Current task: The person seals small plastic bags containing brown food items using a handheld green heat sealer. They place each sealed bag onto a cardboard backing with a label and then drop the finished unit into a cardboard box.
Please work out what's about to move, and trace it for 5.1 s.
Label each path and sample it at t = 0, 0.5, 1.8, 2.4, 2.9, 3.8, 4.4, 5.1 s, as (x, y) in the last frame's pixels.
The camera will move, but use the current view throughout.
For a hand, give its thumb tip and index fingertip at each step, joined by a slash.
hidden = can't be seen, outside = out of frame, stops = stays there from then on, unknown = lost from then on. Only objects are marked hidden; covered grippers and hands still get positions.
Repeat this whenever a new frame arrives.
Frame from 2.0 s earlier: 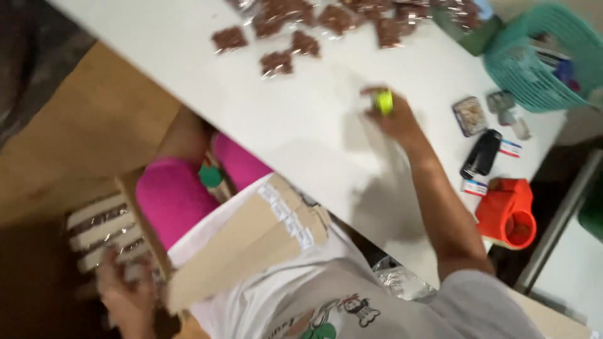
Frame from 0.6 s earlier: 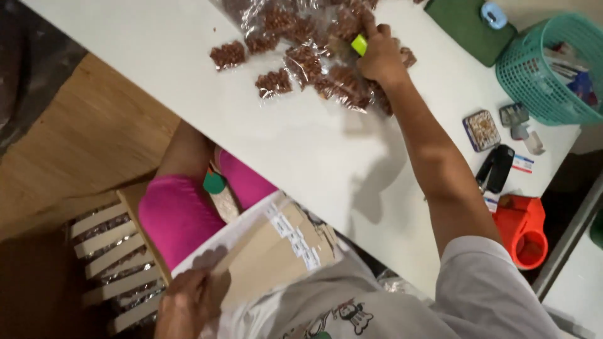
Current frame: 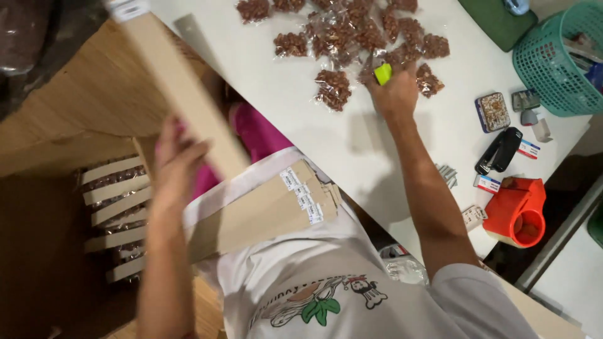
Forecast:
lime green stapler: (383, 73) (364, 101) (372, 83) (375, 110) (374, 100) (406, 90) (370, 93) (379, 85)
labeled cardboard strip: (179, 89) (310, 52) (352, 56) (301, 51) (330, 46) (315, 58) (321, 58) (369, 63)
small peanut packet: (377, 71) (330, 126) (344, 127) hidden hidden hidden (332, 148) (334, 153)
small peanut packet: hidden hidden (404, 113) (338, 127) (338, 124) (342, 136) hidden hidden
small peanut packet: (429, 82) (429, 82) (429, 82) (429, 82) (429, 82) (430, 81) (336, 127) (351, 132)
left hand: (205, 147)/(180, 113) (305, 94)/(307, 84) (343, 119)/(341, 129) (309, 112)/(310, 105) (329, 104)/(329, 101) (325, 117)/(319, 107) (312, 114)/(316, 104) (344, 109)/(345, 114)
right hand: (367, 76)/(388, 73) (336, 118)/(340, 104) (375, 47)/(362, 61) (343, 129)/(356, 121) (356, 100)/(365, 100) (394, 89)/(408, 88) (344, 107)/(350, 92) (399, 43)/(377, 42)

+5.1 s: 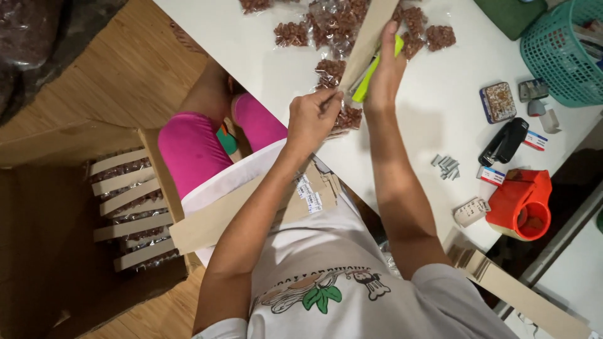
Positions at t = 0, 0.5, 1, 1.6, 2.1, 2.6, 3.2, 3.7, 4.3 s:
lime green stapler: (375, 70) (401, 58) (384, 77) (363, 61) (352, 58) (404, 49) (373, 56) (357, 46) (405, 68)
labeled cardboard strip: (365, 47) (310, 50) (302, 49) (327, 49) (329, 46) (305, 56) (321, 54) (337, 49) (309, 71)
small peanut packet: (331, 141) (333, 145) (331, 147) (333, 148) (341, 152) (340, 151) (339, 152) (340, 153) (345, 162)
small peanut packet: hidden (331, 136) (332, 137) (333, 139) (335, 140) (336, 141) (338, 143) (340, 148) (342, 152)
small peanut packet: (346, 117) (330, 120) (324, 123) hidden hidden hidden hidden hidden hidden
small peanut packet: hidden (373, 63) (353, 122) (333, 114) (339, 118) (327, 115) hidden hidden hidden
small peanut packet: hidden hidden hidden hidden hidden (360, 68) (332, 106) (338, 109) (327, 115)
small peanut packet: hidden hidden hidden hidden hidden hidden (409, 44) (409, 44) (384, 92)
left hand: (340, 95)/(342, 100) (314, 100)/(310, 93) (306, 97)/(312, 89) (321, 93)/(326, 95) (323, 100)/(328, 97) (308, 88)/(304, 81) (319, 85)/(321, 81) (329, 87)/(335, 82) (306, 84)/(309, 85)
right hand: (393, 25)/(374, 26) (379, 54)/(402, 57) (352, 94)/(355, 81) (368, 22)/(359, 32) (347, 28)/(352, 44) (376, 55)/(379, 50) (371, 27)/(360, 39) (359, 8)/(339, 26) (384, 95)/(392, 84)

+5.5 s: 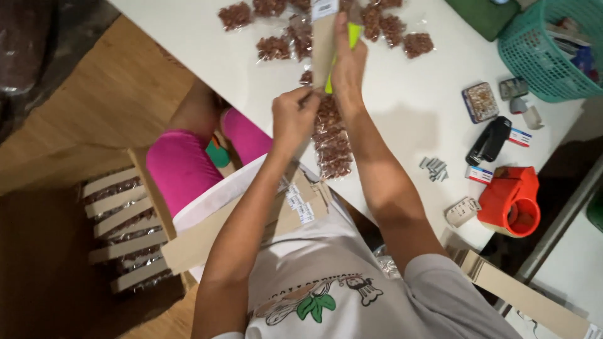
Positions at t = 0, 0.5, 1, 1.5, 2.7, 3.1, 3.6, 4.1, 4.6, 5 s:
lime green stapler: (341, 55) (409, 54) (346, 89) (341, 52) (347, 65) (346, 74) (346, 73) (347, 69) (354, 51) (326, 51)
labeled cardboard strip: (321, 75) (300, 92) (306, 84) (321, 80) (313, 96) (308, 99) (310, 99) (312, 96) (317, 97) (319, 98)
small peanut packet: (335, 170) (341, 178) (344, 179) (344, 179) (351, 186) stops
small peanut packet: hidden (336, 167) (339, 167) hidden (346, 173) (346, 173) (345, 174) (345, 174) (345, 174) (351, 180)
small peanut packet: (328, 111) (315, 119) hidden hidden hidden hidden hidden hidden hidden hidden
small peanut packet: (417, 44) (382, 73) (316, 109) (329, 110) hidden hidden hidden hidden hidden hidden
left hand: (318, 93)/(322, 98) (293, 97)/(292, 94) (299, 90)/(306, 93) (318, 91)/(327, 93) (304, 89)/(304, 90) (299, 96)/(302, 91) (304, 100)/(307, 93) (294, 88)/(303, 90) (306, 95)/(311, 95) (311, 97)/(317, 92)
right hand: (342, 17)/(325, 32) (383, 73)/(392, 73) (323, 102)/(333, 96) (342, 11)/(331, 39) (324, 84)/(322, 57) (317, 96)/(313, 66) (319, 93)/(319, 67) (325, 86)/(321, 54) (362, 17)/(342, 30) (320, 11)/(313, 30)

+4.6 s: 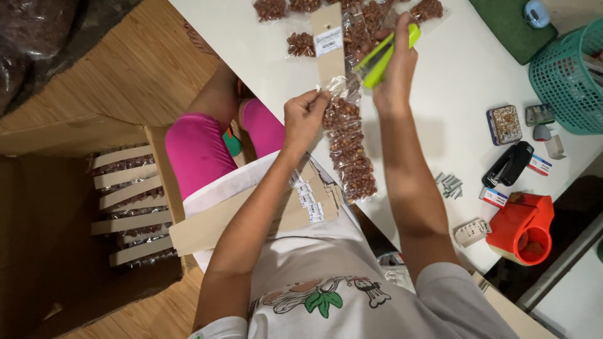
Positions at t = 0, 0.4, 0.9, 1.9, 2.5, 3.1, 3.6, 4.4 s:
lime green stapler: (383, 57) (355, 54) (384, 77) (381, 70) (367, 58) (362, 56) (393, 86) (370, 81)
labeled cardboard strip: (339, 99) (342, 100) (332, 124) (342, 113) (339, 114) (349, 114) (338, 131) (348, 127)
small peanut packet: (361, 191) (361, 195) (374, 204) (369, 202) (369, 203) (368, 204) (378, 211) (377, 212)
small peanut packet: (357, 179) (362, 185) (367, 193) hidden (364, 191) (367, 195) (370, 198) hidden
small peanut packet: (341, 112) (344, 111) (333, 124) hidden hidden hidden hidden hidden
small peanut packet: hidden hidden (346, 87) (342, 103) (339, 109) (349, 113) (334, 120) hidden
small peanut packet: hidden hidden hidden (375, 115) (375, 115) (376, 113) (377, 112) (340, 108)
left hand: (328, 95)/(333, 96) (333, 98)/(339, 94) (313, 106)/(309, 111) (315, 97)/(326, 88) (320, 90)/(326, 91) (336, 93)/(341, 112) (310, 102)/(315, 105) (327, 91)/(333, 90)
right hand: (397, 24)/(373, 35) (356, 13)/(346, 32) (367, 81)/(388, 76) (355, 78)/(359, 74) (344, 70)/(347, 62) (367, 9)/(371, 2) (376, 98)/(392, 96) (345, 84)/(352, 84)

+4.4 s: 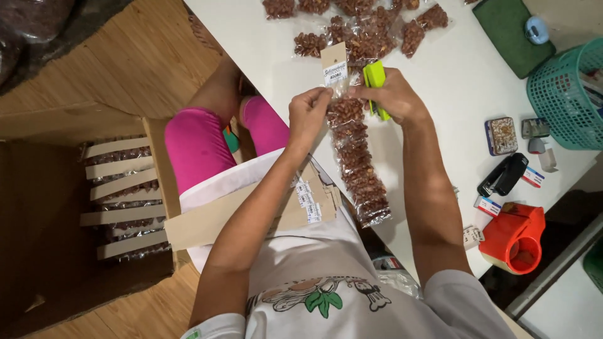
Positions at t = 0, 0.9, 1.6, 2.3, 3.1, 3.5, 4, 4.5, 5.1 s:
lime green stapler: (376, 85) (377, 58) (330, 138) (324, 173) (321, 172) (334, 163) (334, 151) (344, 140) (384, 83)
labeled cardboard strip: (351, 130) (351, 147) (359, 154) (359, 154) (359, 154) (359, 154) (359, 154) (359, 154) (352, 155)
small peanut packet: (345, 110) (343, 121) (345, 122) (348, 124) (348, 124) (348, 124) (348, 124) (343, 125) (338, 126)
strip of staples: hidden hidden hidden (443, 185) (485, 164) (485, 167) (366, 165) hidden hidden
left hand: (334, 92)/(339, 92) (333, 106)/(324, 84) (377, 188)/(374, 129) (326, 182)/(314, 157) (326, 178)/(309, 159) (345, 167)/(326, 149) (354, 152)/(332, 123) (362, 147)/(342, 115) (323, 102)/(311, 107)
right hand: (352, 87)/(358, 87) (370, 50)/(371, 48) (352, 150)/(346, 163) (438, 191)/(451, 178) (481, 171)/(485, 168) (487, 169)/(487, 165) (369, 168)/(369, 158) (358, 120)/(347, 122) (379, 92)/(383, 75)

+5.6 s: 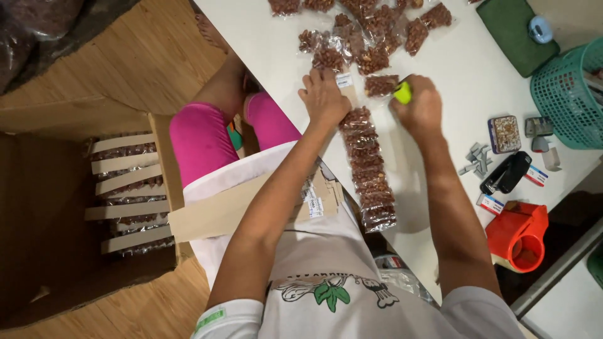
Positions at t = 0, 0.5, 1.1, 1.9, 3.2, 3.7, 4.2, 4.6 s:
lime green stapler: (402, 92) (454, 74) (440, 87) (448, 102) (420, 67) (473, 83) (473, 132) (419, 121)
labeled cardboard strip: (363, 151) (366, 146) (365, 151) (362, 127) (381, 133) (392, 145) (96, 144) (96, 169)
small peanut packet: (379, 221) (379, 222) (377, 225) (375, 208) (376, 216) (376, 216) hidden hidden
small peanut packet: (380, 86) (412, 88) (403, 100) (389, 127) (384, 113) (395, 145) hidden hidden
left hand: (342, 101)/(331, 82) (345, 100)/(342, 81) (347, 97)/(337, 63) (342, 91)/(347, 81) (377, 94)/(381, 87) (387, 124)/(397, 122) outside (234, 210)/(226, 187)
right hand: (395, 102)/(403, 86) (432, 82)/(433, 73) (419, 94)/(420, 81) (414, 108)/(419, 95) (446, 21)/(416, 44) (450, 52)/(453, 37) (483, 97)/(467, 99) (400, 115)/(402, 109)

